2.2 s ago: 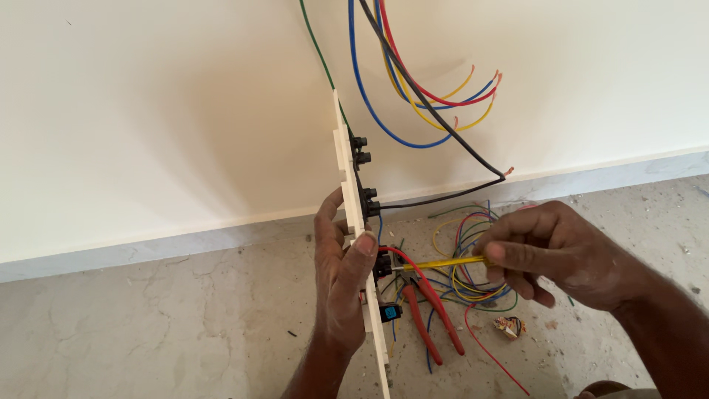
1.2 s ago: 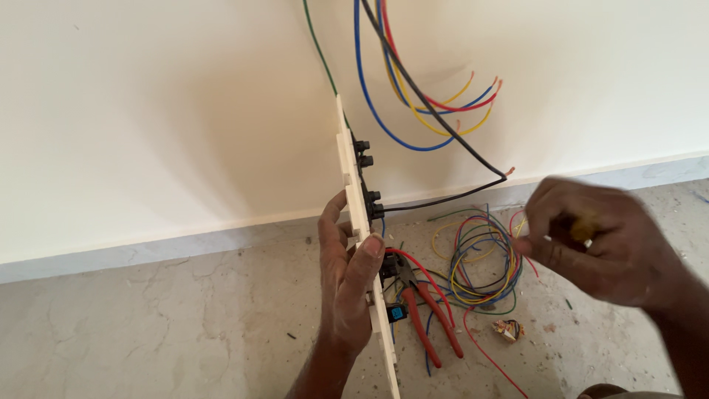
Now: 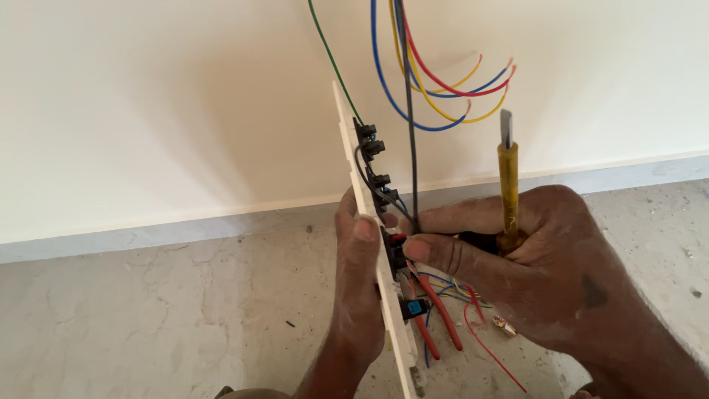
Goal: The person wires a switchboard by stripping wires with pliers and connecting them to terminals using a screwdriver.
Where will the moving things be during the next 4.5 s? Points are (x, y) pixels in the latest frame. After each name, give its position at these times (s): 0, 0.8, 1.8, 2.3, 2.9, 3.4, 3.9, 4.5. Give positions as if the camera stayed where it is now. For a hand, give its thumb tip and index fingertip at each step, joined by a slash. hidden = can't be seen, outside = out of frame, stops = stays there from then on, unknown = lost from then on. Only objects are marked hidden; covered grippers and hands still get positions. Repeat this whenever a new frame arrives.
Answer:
white switchboard panel: (379, 233) (377, 230) (399, 216) (411, 220) (404, 212) (373, 209) (361, 197) (396, 212)
yellow screwdriver: (508, 186) (506, 195) (530, 208) (538, 190) (499, 220) (522, 188) (535, 181) (450, 217)
black wire: (411, 122) (421, 121) (416, 108) (387, 100) (364, 96) (283, 94) (296, 97) (357, 109)
left hand: (361, 222)/(376, 183) (343, 215)/(408, 202) (399, 168)/(396, 148) (399, 174)/(433, 174) (418, 196)/(431, 167) (358, 196)/(426, 217) (357, 210)/(403, 192) (372, 203)/(392, 152)
right hand: (418, 242)/(422, 234) (424, 239)/(421, 219) (430, 220)/(441, 214) (436, 222)/(442, 224) (427, 233)/(449, 241) (444, 239)/(436, 214) (502, 247)/(503, 213) (408, 258)/(398, 222)

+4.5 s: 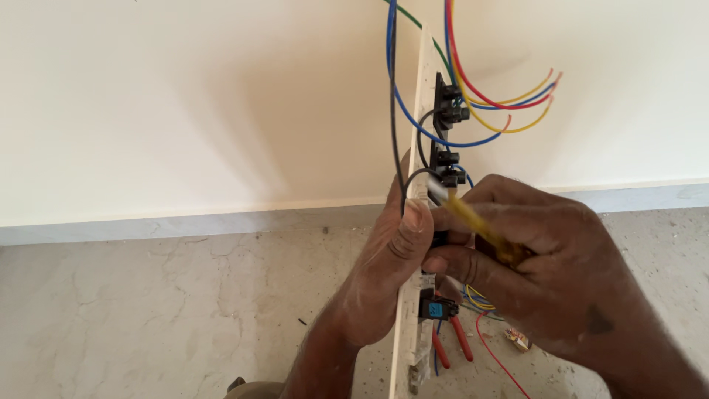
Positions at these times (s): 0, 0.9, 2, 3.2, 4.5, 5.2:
white switchboard panel: (427, 216) (445, 250) (415, 216) (387, 214) (393, 209) (381, 211)
yellow screwdriver: (480, 225) (523, 189) (458, 232) (550, 238) (528, 232) (521, 220)
black wire: (393, 116) (464, 123) (397, 108) (391, 118) (427, 103) (423, 104)
left hand: (409, 206)/(423, 159) (429, 183)/(480, 179) (379, 189)/(439, 211) (376, 200)/(393, 179) (407, 182)/(409, 148) (392, 180)/(403, 159)
right hand: (436, 262)/(427, 227) (460, 244)/(460, 236) (414, 241)/(431, 224) (546, 266)/(544, 228) (524, 251)/(539, 227) (509, 238)/(523, 213)

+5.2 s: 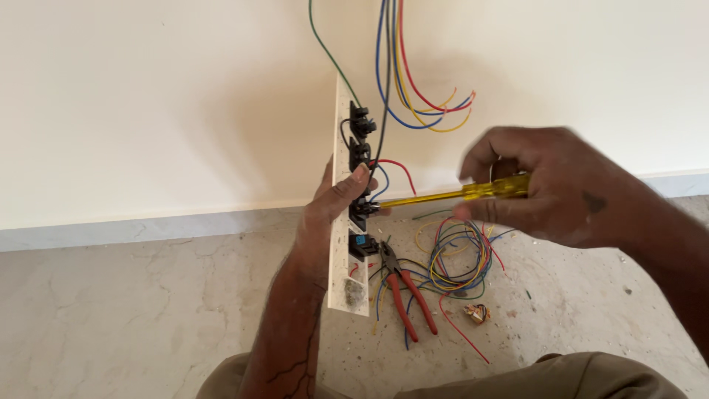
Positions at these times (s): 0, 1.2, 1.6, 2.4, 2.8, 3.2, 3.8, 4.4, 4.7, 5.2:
white switchboard panel: (352, 194) (346, 179) (338, 179) (351, 184) (351, 184) (353, 183) (351, 185) (368, 206) stops
yellow screwdriver: (460, 193) (461, 186) (437, 195) (449, 211) (445, 217) (442, 210) (439, 215) (464, 195) (458, 185) (459, 191)
black wire: (385, 105) (386, 83) (394, 85) (386, 88) (383, 90) (383, 92) (383, 86) (375, 92) (372, 97) (377, 98)
left hand: (361, 165)/(371, 152) (341, 162)/(362, 150) (343, 160)/(356, 134) (339, 157)/(371, 155) (340, 155)/(378, 154) (347, 160)/(380, 158) (346, 160)/(377, 154) (344, 168)/(399, 171) (342, 169)/(396, 173) (340, 166)/(388, 169)
right hand: (450, 205)/(462, 189) (465, 201)/(468, 178) (445, 207)/(467, 214) (471, 214)/(483, 209) (465, 233)/(475, 206) (460, 226)/(466, 211) (460, 221)/(489, 241) (449, 210)/(454, 184) (448, 193)/(455, 181) (444, 187)/(444, 163)

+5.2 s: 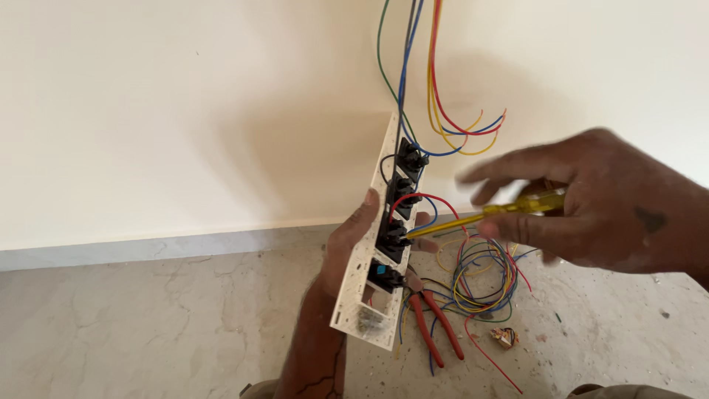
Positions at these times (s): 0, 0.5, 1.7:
white switchboard panel: (389, 231) (388, 231) (424, 269)
yellow screwdriver: (487, 214) (489, 224) (469, 209)
left hand: (361, 186)/(409, 188) (358, 183)/(403, 185) (405, 225)/(453, 241)
right hand: (472, 210)/(470, 183) (480, 229)/(475, 206) (413, 232)/(411, 223)

